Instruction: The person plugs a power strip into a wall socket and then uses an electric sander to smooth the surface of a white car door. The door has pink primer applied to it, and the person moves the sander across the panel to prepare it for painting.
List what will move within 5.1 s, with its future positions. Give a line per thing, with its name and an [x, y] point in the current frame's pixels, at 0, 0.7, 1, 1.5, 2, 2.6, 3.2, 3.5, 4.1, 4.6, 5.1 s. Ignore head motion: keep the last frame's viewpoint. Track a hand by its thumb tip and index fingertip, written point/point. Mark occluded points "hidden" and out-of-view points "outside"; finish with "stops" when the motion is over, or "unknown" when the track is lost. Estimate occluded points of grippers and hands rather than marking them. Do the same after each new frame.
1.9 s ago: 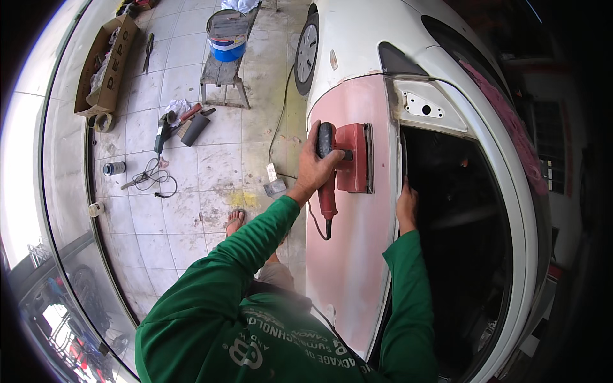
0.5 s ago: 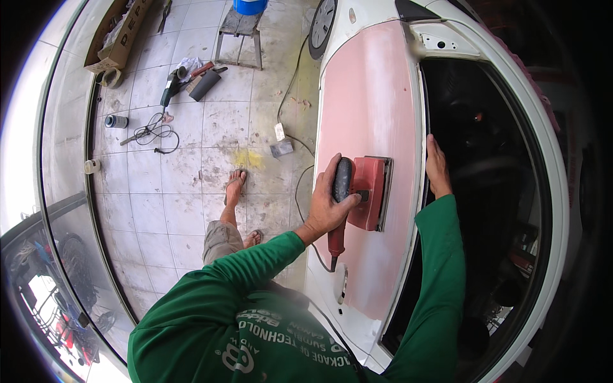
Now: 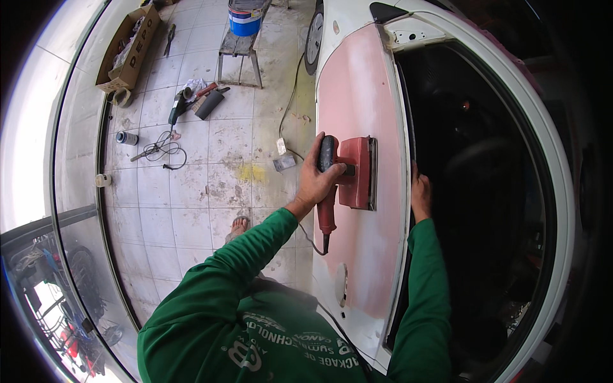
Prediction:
red electric sander: [345, 178] [345, 190] [347, 202] [342, 137] [348, 217] [342, 286] [342, 247] [342, 297] [343, 262] [348, 292] [354, 271]
left hand: [342, 167]/[322, 135] [342, 188]/[322, 151] [347, 204]/[324, 164] [338, 123]/[319, 102] [343, 210]/[323, 175] [339, 284]/[321, 250] [335, 241]/[320, 206] [336, 295]/[321, 263] [339, 255]/[320, 217] [349, 288]/[328, 250] [355, 267]/[334, 227]
right hand: [413, 161]/[409, 180] [414, 161]/[410, 181] [417, 164]/[414, 181] [416, 164]/[414, 187] [429, 164]/[421, 178] [414, 218]/[403, 223] [409, 210]/[403, 222] [411, 206]/[407, 217] [419, 207]/[408, 219] [417, 204]/[408, 217] [412, 201]/[409, 211]

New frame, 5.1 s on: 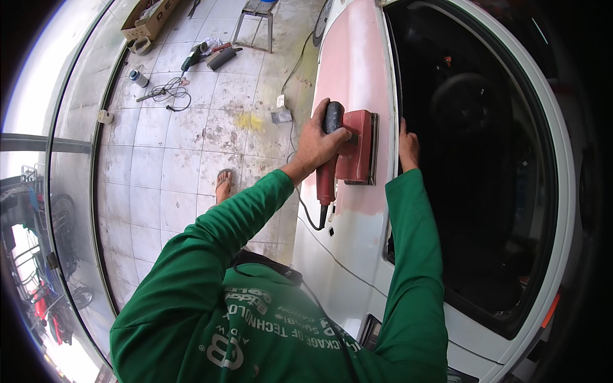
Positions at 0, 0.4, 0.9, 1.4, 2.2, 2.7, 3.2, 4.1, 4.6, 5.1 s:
red electric sander: [346, 150] [350, 177] [348, 108] [347, 194] [354, 71] [353, 81] [346, 129] [349, 42] [348, 104] [346, 146]
left hand: [346, 135]/[327, 102] [351, 167]/[331, 126] [348, 85]/[333, 65] [349, 186]/[329, 142] [353, 51]/[337, 36] [354, 68]/[337, 47] [344, 120]/[328, 88] [347, 25]/[341, 19] [347, 88]/[331, 67] [344, 135]/[328, 102]
right hand: [401, 117]/[400, 138] [398, 116]/[396, 139] [396, 116]/[393, 137] [397, 117]/[394, 139] [398, 134]/[396, 159] [400, 138]/[397, 160] [395, 126]/[390, 148] [397, 139]/[391, 158] [397, 126]/[393, 149] [397, 124]/[391, 146]

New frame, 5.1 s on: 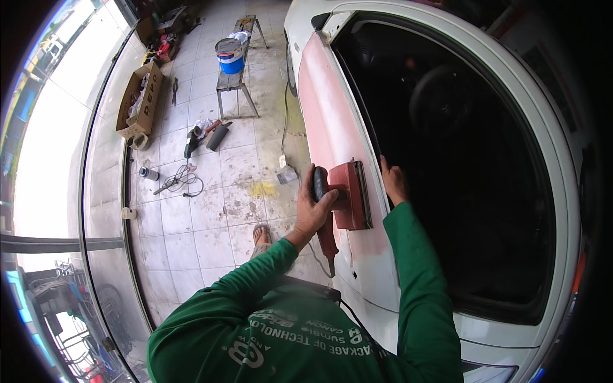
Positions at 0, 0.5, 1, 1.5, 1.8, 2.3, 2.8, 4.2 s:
red electric sander: [340, 200] [339, 196] [324, 163] [346, 218] [328, 182] [344, 212] [340, 218] [323, 129]
left hand: [334, 193]/[312, 167] [329, 187]/[309, 163] [314, 149]/[302, 134] [338, 215]/[316, 185] [320, 171]/[302, 150] [338, 208]/[314, 178] [335, 211]/[311, 184] [313, 109]/[294, 99]

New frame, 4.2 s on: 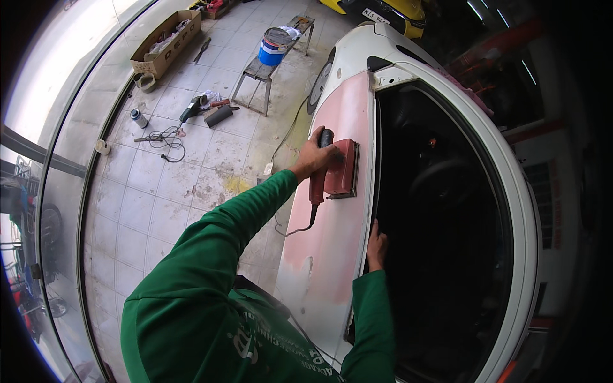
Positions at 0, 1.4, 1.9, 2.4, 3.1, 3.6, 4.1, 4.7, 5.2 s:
red electric sander: [333, 169] [345, 91] [342, 90] [338, 85] [339, 96] [337, 103] [336, 106] [334, 108] [284, 82]
left hand: [335, 149]/[321, 127] [345, 85]/[335, 73] [342, 83]/[333, 75] [339, 78]/[331, 72] [337, 91]/[328, 81] [334, 100]/[325, 87] [330, 101]/[323, 92] [330, 103]/[320, 93] [285, 83]/[270, 81]
right hand: [376, 220]/[369, 235] [381, 148]/[376, 169] [383, 149]/[375, 167] [384, 149]/[376, 171] [383, 151]/[375, 170] [382, 146]/[376, 167] [378, 146]/[371, 167] [325, 120]/[337, 116] [271, 99]/[282, 101]

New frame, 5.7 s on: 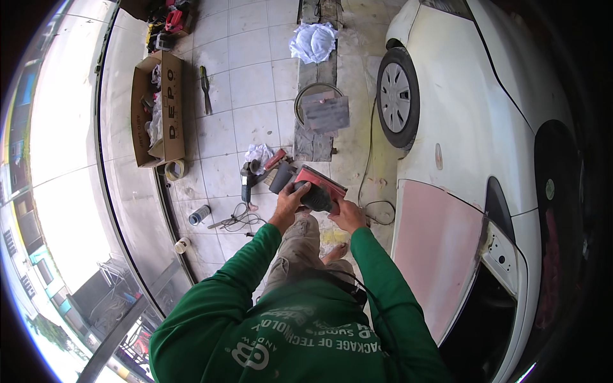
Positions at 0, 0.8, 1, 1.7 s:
red electric sander: [316, 191] [318, 156] [316, 152] [322, 157]
left hand: [308, 185]/[306, 185] [298, 156]/[300, 154] [293, 148]/[296, 148] [352, 204]/[348, 202]
right hand: [329, 218]/[337, 203] [348, 240]/[362, 222] [350, 257]/[362, 245] [357, 246]/[358, 233]

